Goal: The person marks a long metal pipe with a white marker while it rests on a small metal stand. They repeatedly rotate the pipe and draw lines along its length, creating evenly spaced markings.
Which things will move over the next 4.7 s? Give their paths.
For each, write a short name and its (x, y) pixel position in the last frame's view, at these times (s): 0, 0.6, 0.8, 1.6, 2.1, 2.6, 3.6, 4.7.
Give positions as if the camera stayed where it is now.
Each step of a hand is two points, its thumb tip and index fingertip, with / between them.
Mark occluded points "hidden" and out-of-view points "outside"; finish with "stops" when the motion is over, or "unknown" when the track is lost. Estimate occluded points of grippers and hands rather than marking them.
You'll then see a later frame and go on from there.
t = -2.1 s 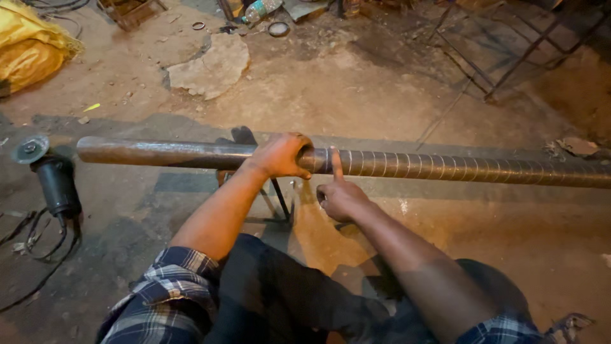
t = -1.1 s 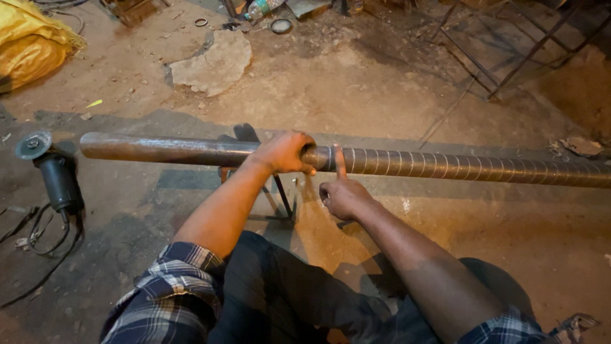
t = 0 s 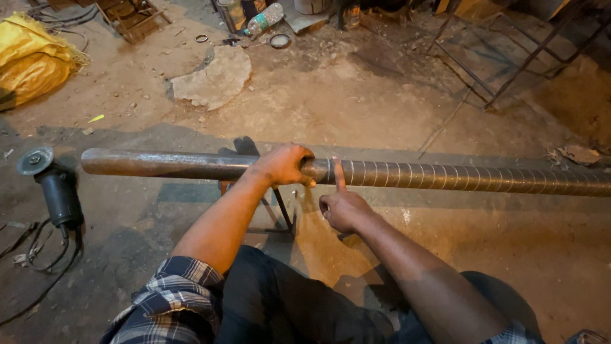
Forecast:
small white chalk piece: (325, 216) (324, 216) (324, 211) (349, 147) (335, 154) (326, 155) (321, 158) (327, 157)
left hand: (312, 187)/(311, 159) (310, 187)/(311, 158) (314, 184)/(318, 144) (198, 171)/(206, 157) (206, 157)/(207, 147) (205, 168)/(213, 153) (212, 169)/(217, 152) (210, 182)/(219, 165)
right hand: (329, 213)/(326, 211) (325, 212)/(323, 209) (328, 211)/(324, 206) (350, 149)/(351, 143) (337, 154)/(338, 148) (329, 155)/(329, 148) (324, 158)/(324, 153) (328, 157)/(330, 153)

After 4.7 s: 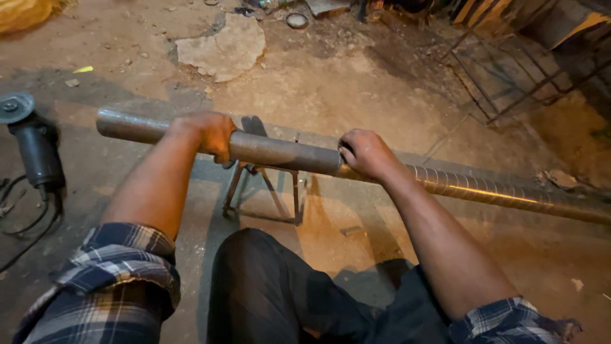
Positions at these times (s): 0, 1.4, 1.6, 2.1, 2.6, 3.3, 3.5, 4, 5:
long metal pipe with white marks: (370, 169) (376, 169) (376, 169) (378, 170) (381, 170) (378, 169) (382, 169) (378, 169) (384, 170)
small white chalk piece: (341, 151) (342, 155) (344, 153) (344, 154) (347, 156) (347, 157) (347, 159) (347, 158) (413, 127)
left hand: (218, 160)/(227, 143) (219, 144)/(223, 133) (220, 157)/(228, 138) (219, 143)/(226, 128) (214, 159)/(229, 148) (215, 151)/(224, 139) (213, 154)/(222, 144) (216, 149)/(222, 132) (225, 158)/(229, 120)
right hand: (342, 150)/(344, 147) (342, 150)/(343, 147) (344, 148)/(344, 146) (344, 149)/(344, 146) (346, 153)/(349, 150) (347, 152)/(350, 152) (348, 152)/(351, 153) (347, 152)/(349, 152) (418, 131)/(418, 127)

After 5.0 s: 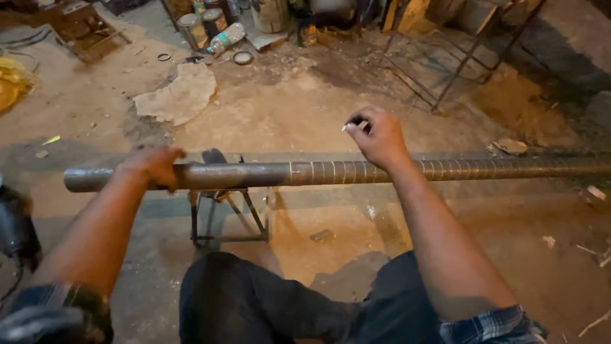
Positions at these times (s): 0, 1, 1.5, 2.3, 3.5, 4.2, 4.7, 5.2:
small white chalk piece: (346, 127) hidden hidden hidden (301, 216) (350, 160) (347, 165) (310, 207)
left hand: (186, 191)/(186, 157) (296, 172)/(293, 159) (283, 193)/(283, 180) (289, 192)/(288, 163) (287, 191)/(283, 170) (287, 191)/(286, 164) (290, 192)/(287, 165) (290, 193)/(283, 171)
right hand: (350, 129)/(351, 126) (307, 210)/(307, 208) (311, 213)/(305, 210) (304, 208)/(302, 206) (300, 210)/(301, 209) (355, 158)/(352, 156) (349, 163)/(347, 161) (311, 204)/(309, 206)

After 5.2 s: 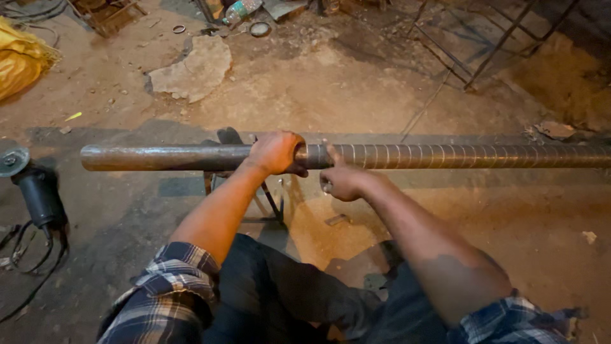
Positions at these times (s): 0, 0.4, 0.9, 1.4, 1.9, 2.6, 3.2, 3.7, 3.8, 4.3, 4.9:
small white chalk piece: (327, 191) (323, 196) (324, 195) (322, 193) (384, 121) (385, 121) (382, 124) stops
right hand: (327, 188)/(326, 190) (332, 194)/(327, 197) (334, 193)/(324, 196) (330, 190)/(324, 191) (385, 124)/(384, 117) (390, 123)/(389, 117) (385, 123)/(384, 117) (384, 124)/(383, 119) stops

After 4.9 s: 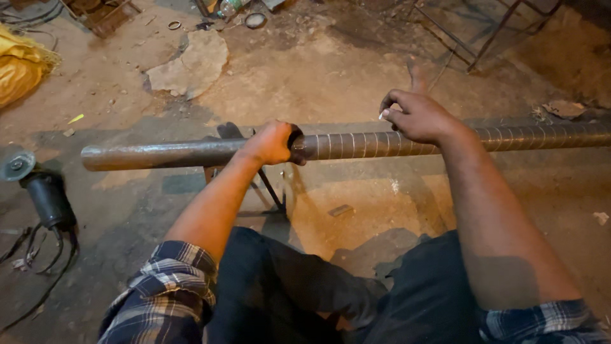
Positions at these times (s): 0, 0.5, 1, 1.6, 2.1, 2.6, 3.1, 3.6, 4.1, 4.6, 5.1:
small white chalk piece: (382, 116) (383, 117) (383, 118) (384, 118) (384, 118) (365, 156) (346, 192) (323, 234) (310, 236) (313, 227) (309, 230)
left hand: (303, 165)/(299, 139) (306, 161)/(300, 140) (305, 162)/(299, 142) (303, 166)/(298, 142) (302, 164)/(299, 139) (270, 152)/(266, 120) (173, 171)/(172, 136) (167, 163)/(174, 153) (174, 152)/(175, 140) (175, 168)/(181, 147) (179, 162)/(183, 146)
right hand: (386, 114)/(384, 110) (385, 115)/(385, 112) (386, 116)/(384, 112) (387, 116)/(386, 113) (388, 116)/(386, 112) (367, 155)/(369, 151) (309, 291)/(305, 282) (313, 277)/(311, 270) (300, 281)/(297, 272) (301, 272)/(301, 265) (298, 277)/(295, 268)

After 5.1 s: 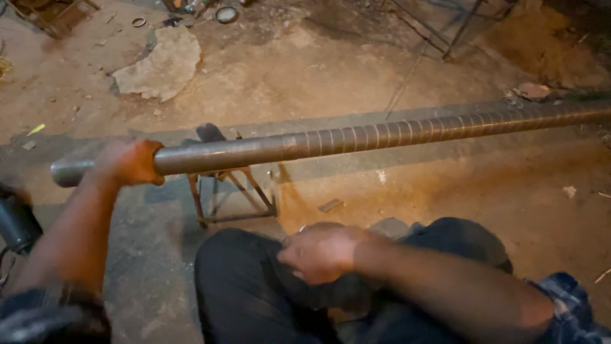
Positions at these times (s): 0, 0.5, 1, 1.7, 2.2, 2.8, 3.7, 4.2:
small white chalk piece: (303, 228) (348, 166) (383, 104) (300, 123) (298, 130) stops
left hand: (160, 169)/(161, 152) (160, 176)/(165, 157) (172, 171)/(178, 152) (181, 168)/(181, 150) (184, 168)/(183, 148) (185, 168)/(182, 150) (177, 161)/(179, 147) (183, 169)/(178, 154)
right hand: (296, 277)/(292, 268) (352, 170)/(348, 157) (386, 106)/(387, 100) (303, 123)/(302, 118) (299, 127)/(300, 122) (300, 128)/(300, 123) stops

